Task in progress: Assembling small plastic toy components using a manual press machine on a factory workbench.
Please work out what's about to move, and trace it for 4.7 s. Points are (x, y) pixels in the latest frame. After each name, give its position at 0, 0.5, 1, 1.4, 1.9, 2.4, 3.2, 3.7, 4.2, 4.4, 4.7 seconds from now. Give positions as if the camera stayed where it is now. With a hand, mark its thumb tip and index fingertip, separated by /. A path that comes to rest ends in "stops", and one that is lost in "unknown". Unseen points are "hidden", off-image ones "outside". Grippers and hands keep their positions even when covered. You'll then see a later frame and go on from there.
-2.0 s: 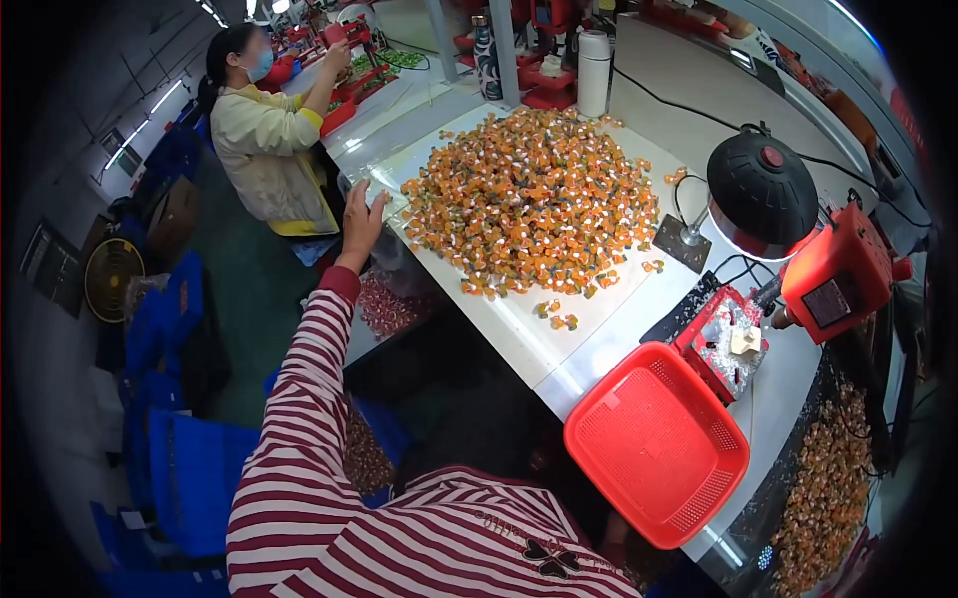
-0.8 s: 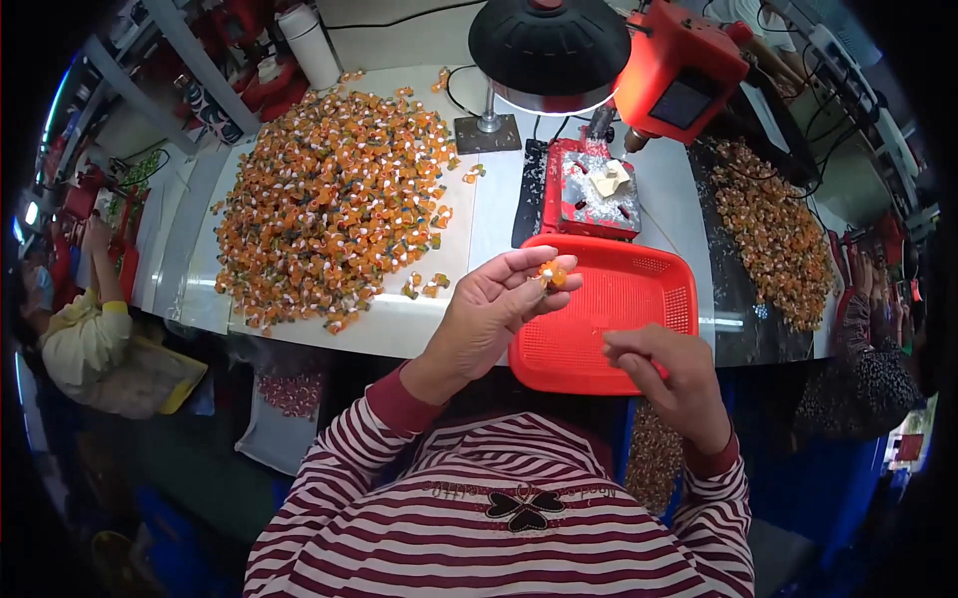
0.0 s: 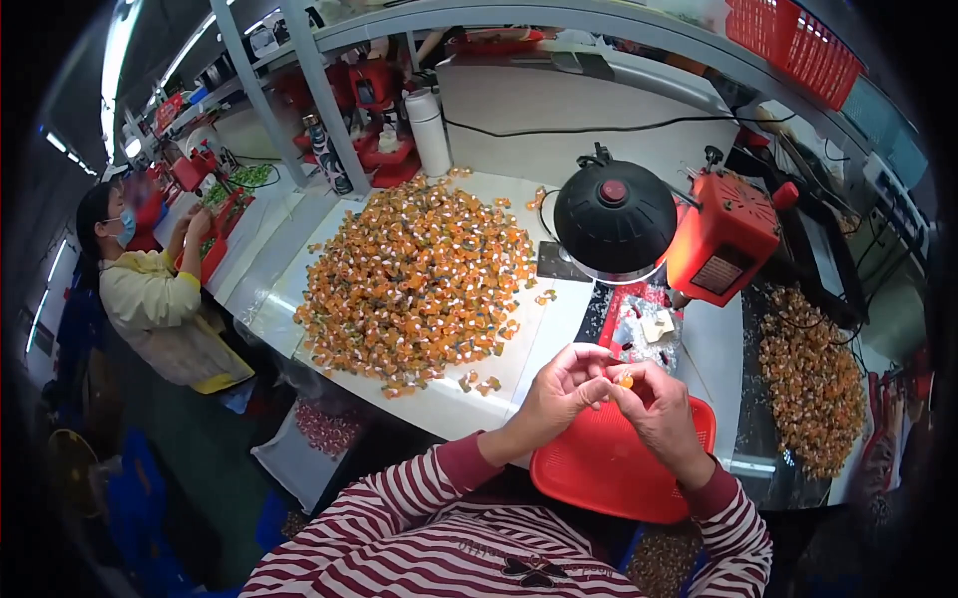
press lever with red handle: (784, 196) (784, 196) (758, 180) (750, 186) (722, 268) (716, 273) (699, 285) (739, 185) (758, 179) stops
small orange plastic toy piece: (624, 381) (612, 334) (647, 300) (645, 300) (647, 301) (648, 301) (648, 301) (640, 300) (650, 458) stops
small orange plastic toy piece: hidden hidden hidden hidden hidden hidden hidden hidden hidden (597, 281) (645, 308)
left hand: (607, 383)/(610, 360) (627, 336)/(628, 328) (649, 296)/(649, 285) (649, 291)/(648, 280) (648, 289)/(647, 279) (649, 289)/(647, 279) (646, 287)/(647, 277) (638, 292)/(634, 283) (556, 264)/(550, 260) (587, 273)/(583, 277) (633, 311)/(640, 314)
right hand: (608, 393)/(618, 378) (638, 356)/(646, 337) (782, 197)/(760, 188) (757, 177)/(740, 185) (734, 243)/(716, 246) (727, 258)/(712, 256) (706, 272)/(697, 267) (753, 172)/(731, 177) (706, 294)/(687, 305) (665, 336)/(666, 330) (639, 323)/(650, 309)

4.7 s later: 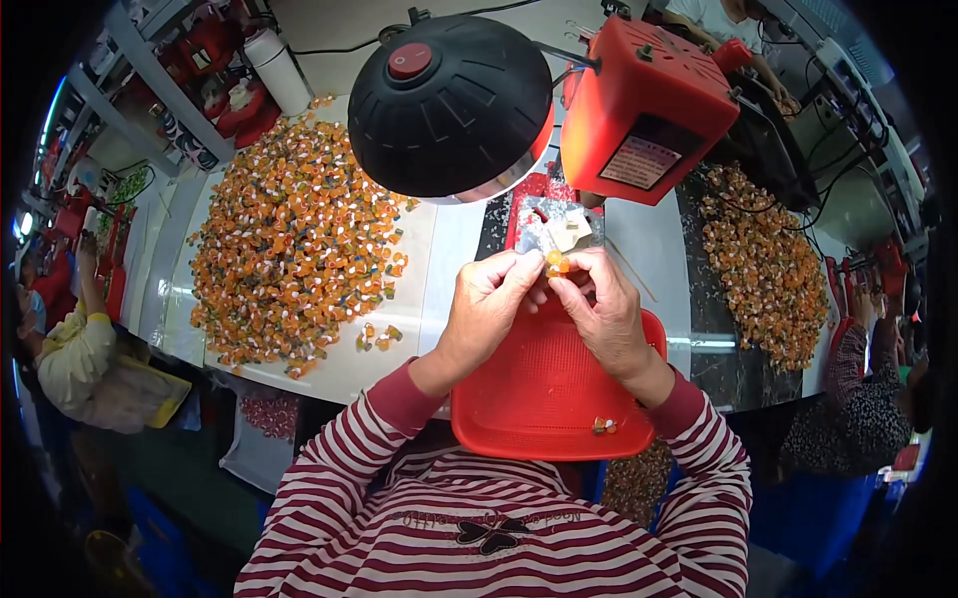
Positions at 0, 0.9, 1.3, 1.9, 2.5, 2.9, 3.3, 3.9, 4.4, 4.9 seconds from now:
press lever with red handle: (732, 57) (724, 78) (678, 187) (671, 193) (651, 214) (734, 56) stops
thin wooden stick: (632, 272) (632, 272) (632, 272) (632, 272) (632, 272) (632, 272) (636, 251) (583, 203) (574, 208) (574, 216)
small orange plastic toy piece: (557, 265) (572, 226) (574, 222) (577, 224) (574, 225) (570, 225) (546, 402) stops
left hand: (542, 266)/(553, 268) (570, 230)/(562, 221) (564, 226)/(561, 210) (571, 221)/(567, 206) (571, 225)/(563, 211) (570, 235)/(560, 221) (554, 329)/(569, 296) (553, 195)/(553, 191) (539, 197)/(538, 196) (546, 208)/(544, 204)
right hand: (554, 282)/(568, 260) (733, 49)/(703, 68) (702, 155)/(669, 157) (691, 177)/(665, 171) (654, 203)/(643, 190) (762, 46)/(714, 44) (646, 254)/(652, 253) (619, 214)/(624, 203) (609, 213)/(611, 201) (611, 218)/(614, 206)

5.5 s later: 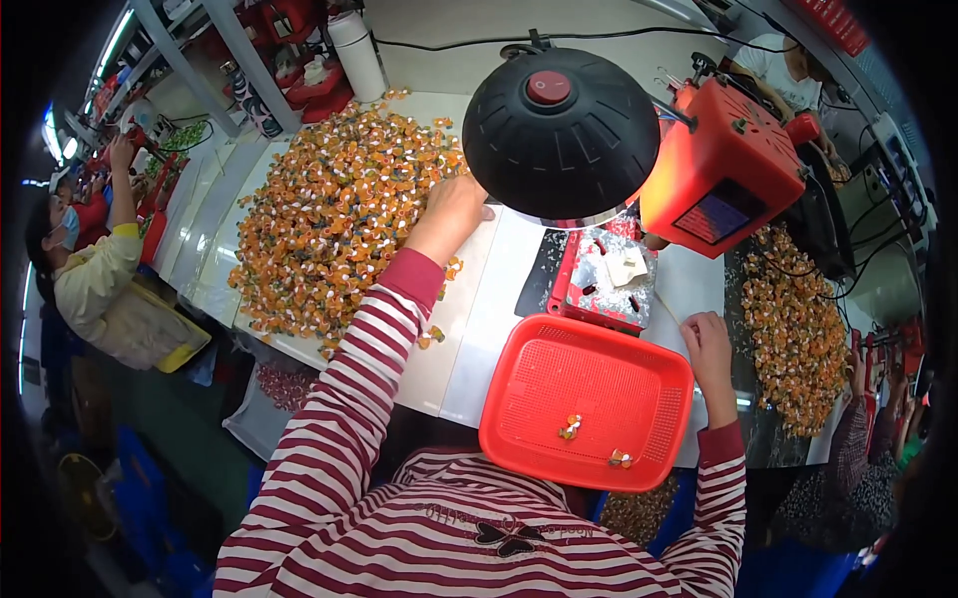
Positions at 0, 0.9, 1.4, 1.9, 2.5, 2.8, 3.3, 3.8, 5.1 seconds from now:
press lever with red handle: (802, 129) (802, 129) (790, 133) (734, 234) (723, 241) (705, 253) (785, 138) (794, 121) (794, 121)
small orange plastic toy piece: hidden (591, 274) (631, 254) (628, 251) (629, 250) (629, 253) (622, 248) (577, 389) (577, 389)
left hand: (482, 216)/(483, 214) (602, 283)/(602, 260) (640, 256)/(631, 247) (631, 250)/(625, 243) (627, 249)/(627, 237) (626, 249)/(626, 238) (627, 259)/(619, 249) (463, 180)/(462, 176) (632, 260)/(625, 249)
right hand: (688, 324)/(694, 320) (643, 275)/(636, 278) (807, 114)/(778, 114) (758, 214)/(730, 207) (743, 228)/(722, 218) (718, 241)/(705, 231) (798, 132)/(769, 126) (755, 249)/(721, 235) (816, 183)/(780, 167)

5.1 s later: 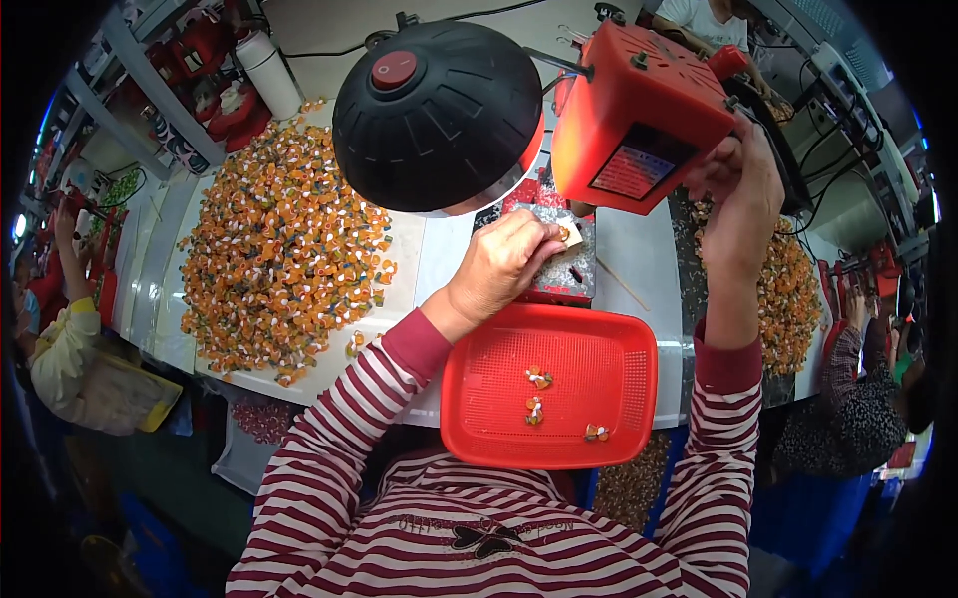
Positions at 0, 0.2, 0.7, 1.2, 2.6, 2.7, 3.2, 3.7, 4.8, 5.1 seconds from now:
press lever with red handle: (728, 63) (726, 64) (693, 176) (673, 204) (699, 57) (718, 65) (727, 65) (727, 65) (665, 210) (657, 211)
small orange plastic toy piece: (560, 233) (568, 232) (565, 228) (567, 231) (552, 236) (566, 303) (576, 363) stops
small orange plastic toy piece: hidden hidden hidden hidden hidden hidden hidden (545, 254) (568, 232) (569, 232)
left hand: (558, 244)/(548, 234) (566, 239)/(556, 232) (557, 235)/(554, 225) (556, 237)/(552, 228) (528, 260)/(516, 250) (508, 304)/(498, 285) (397, 275)/(393, 260) (540, 271)/(533, 256) (561, 235)/(551, 226) (560, 233)/(549, 224)
right hand: (763, 128)/(717, 115) (748, 32)/(714, 34) (720, 134)/(683, 143) (697, 173)/(669, 174) (715, 23)/(665, 36) (750, 71)/(700, 67) (610, 271)/(591, 271) (583, 256)/(579, 257) (690, 189)/(662, 185) (680, 193)/(657, 184)

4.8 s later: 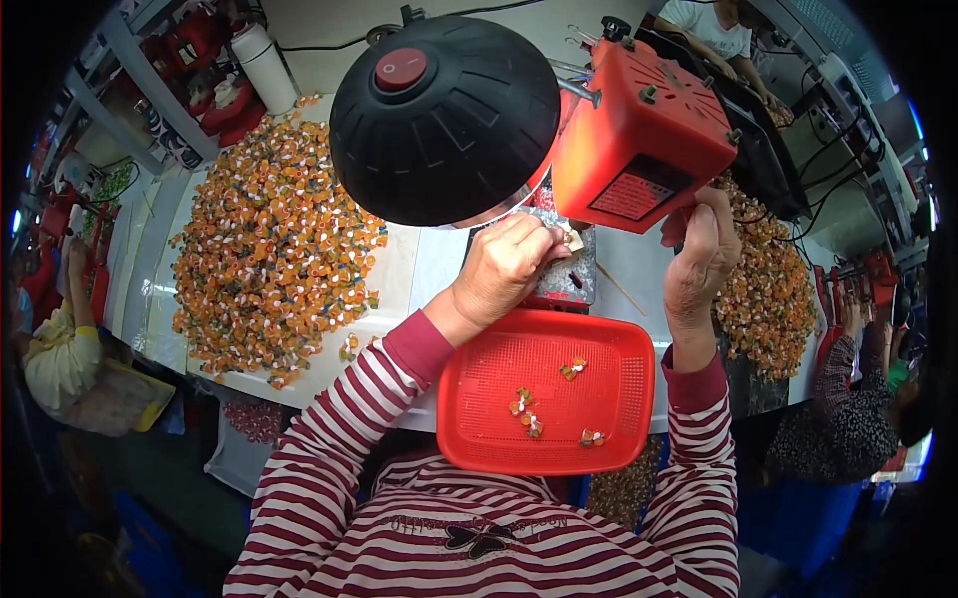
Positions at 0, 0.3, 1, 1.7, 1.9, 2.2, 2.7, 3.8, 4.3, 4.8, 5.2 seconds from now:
press lever with red handle: (675, 227) (667, 228) (733, 95) (745, 76) (745, 76) (745, 76) (745, 76) (674, 226) (654, 239) (742, 72) (744, 72)
small orange plastic toy piece: (566, 238) (566, 238) (558, 233) (580, 438) stops
small orange plastic toy piece: hidden hidden hidden hidden (515, 290) (546, 276) (562, 238) (565, 235) (570, 237) (568, 308) (590, 411)
left hand: (563, 247)/(553, 238) (562, 246)/(551, 236) (550, 257)/(536, 247) (407, 259)/(404, 261) (498, 282)/(506, 295) (525, 299)/(531, 288) (558, 254)/(547, 245) (567, 246)/(550, 241) (573, 247)/(557, 242) (532, 306)/(516, 290) (372, 223)/(369, 219)
right hand: (702, 207)/(673, 201) (692, 211)/(667, 199) (748, 99)/(715, 79) (605, 288)/(590, 285) (539, 302)/(532, 285) (545, 300)/(552, 281) (686, 204)/(663, 203) (699, 207)/(670, 199) (651, 231)/(646, 216) (792, 100)/(732, 80) (667, 238)/(627, 239)

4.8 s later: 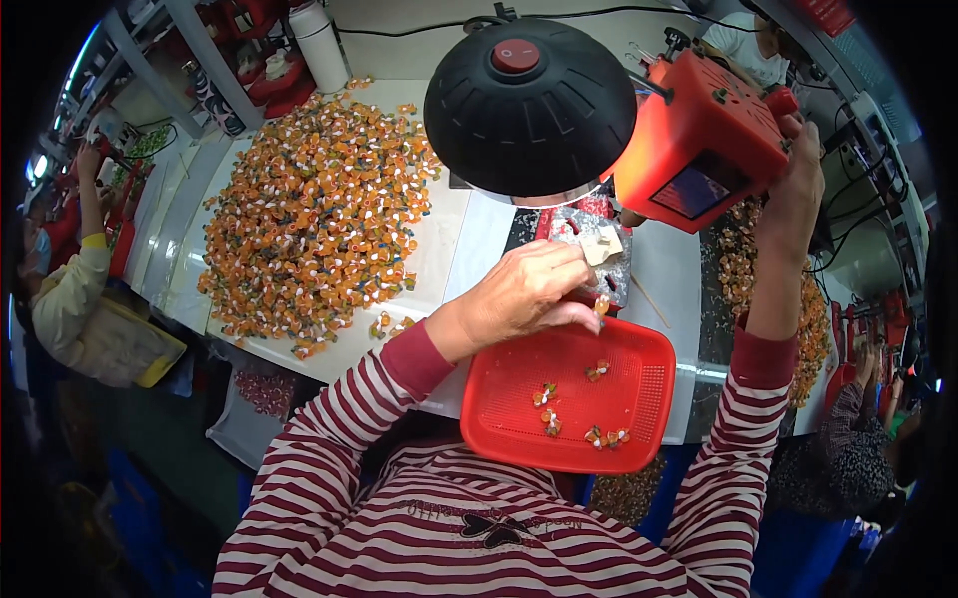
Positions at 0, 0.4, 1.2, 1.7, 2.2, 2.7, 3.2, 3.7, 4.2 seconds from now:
press lever with red handle: (780, 102) (781, 102) (781, 102) (782, 98) (727, 217) (715, 230) (709, 232) (713, 230) (792, 112)
small orange plastic toy piece: (602, 306) (612, 410) stops
small orange plastic toy piece: hidden hidden (591, 255) (612, 236) (611, 233) (613, 233) (612, 231) (616, 234) (597, 250)
left hand: (589, 284)/(575, 268) (434, 198)/(432, 194) (583, 262)/(583, 245) (606, 246)/(604, 233) (603, 243)/(604, 229) (606, 242)/(605, 229) (603, 240)/(602, 227) (609, 243)/(606, 230) (579, 279)/(575, 256)
right hand: (818, 128)/(771, 108) (709, 235)/(674, 236) (609, 268)/(596, 261) (822, 108)/(774, 92) (757, 189)/(723, 187) (743, 210)/(711, 198) (732, 217)/(707, 199) (741, 218)/(716, 203) (766, 183)/(725, 169)

